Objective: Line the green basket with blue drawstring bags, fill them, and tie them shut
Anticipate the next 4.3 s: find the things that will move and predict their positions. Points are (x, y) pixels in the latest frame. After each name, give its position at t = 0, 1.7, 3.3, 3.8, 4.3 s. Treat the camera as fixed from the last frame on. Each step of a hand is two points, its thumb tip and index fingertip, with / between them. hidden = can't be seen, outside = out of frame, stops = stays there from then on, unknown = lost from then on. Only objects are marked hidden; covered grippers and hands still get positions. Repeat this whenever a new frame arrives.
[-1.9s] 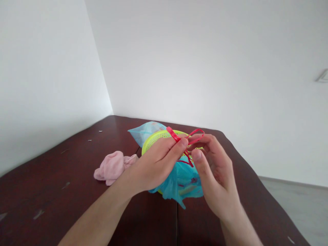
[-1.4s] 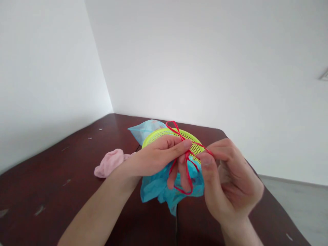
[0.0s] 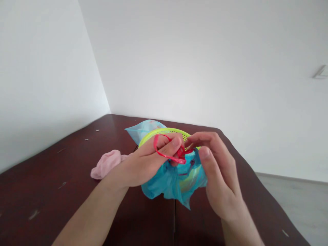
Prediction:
blue drawstring bag: (173, 179) (190, 160) (245, 129) (216, 142) (195, 143)
green plastic basket: (167, 140) (167, 140) (170, 165) (172, 173) (172, 172)
left hand: (189, 139)/(174, 162) (122, 166)/(179, 172) (143, 158)/(159, 140) (156, 172)/(160, 143) (163, 165)/(159, 127)
right hand: (197, 149)/(188, 142) (220, 122)/(212, 131) (238, 128)/(280, 122) (203, 125)/(197, 125) (201, 125)/(189, 133)

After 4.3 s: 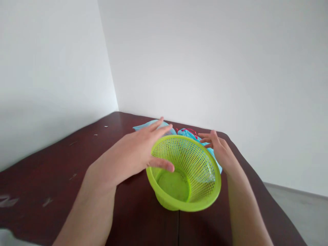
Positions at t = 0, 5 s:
green plastic basket: (183, 174) (185, 222)
left hand: (173, 166)/(170, 128) outside/(161, 205)

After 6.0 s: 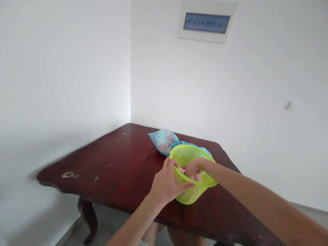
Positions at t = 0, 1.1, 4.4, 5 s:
blue drawstring bag with reddish contents: (165, 141) (165, 141) hidden (181, 138)
green plastic basket: (192, 174) (187, 170) (184, 163) (184, 163)
pink cloth: (190, 175) (186, 164) (139, 162) (139, 162)
left hand: (194, 183)/(178, 168) (186, 178)/(169, 159) unknown
right hand: (185, 184)/(181, 180) (186, 169)/(180, 163) (192, 142)/(191, 142) (182, 142)/(184, 141)

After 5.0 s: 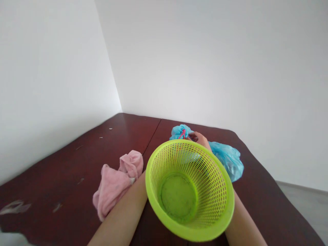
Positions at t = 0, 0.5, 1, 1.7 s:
blue drawstring bag with reddish contents: (183, 135) (194, 135) (193, 135) (195, 133)
right hand: (186, 138)/(188, 136) (195, 132)/(197, 133) (192, 134)/(193, 136) (215, 125)/(217, 130)

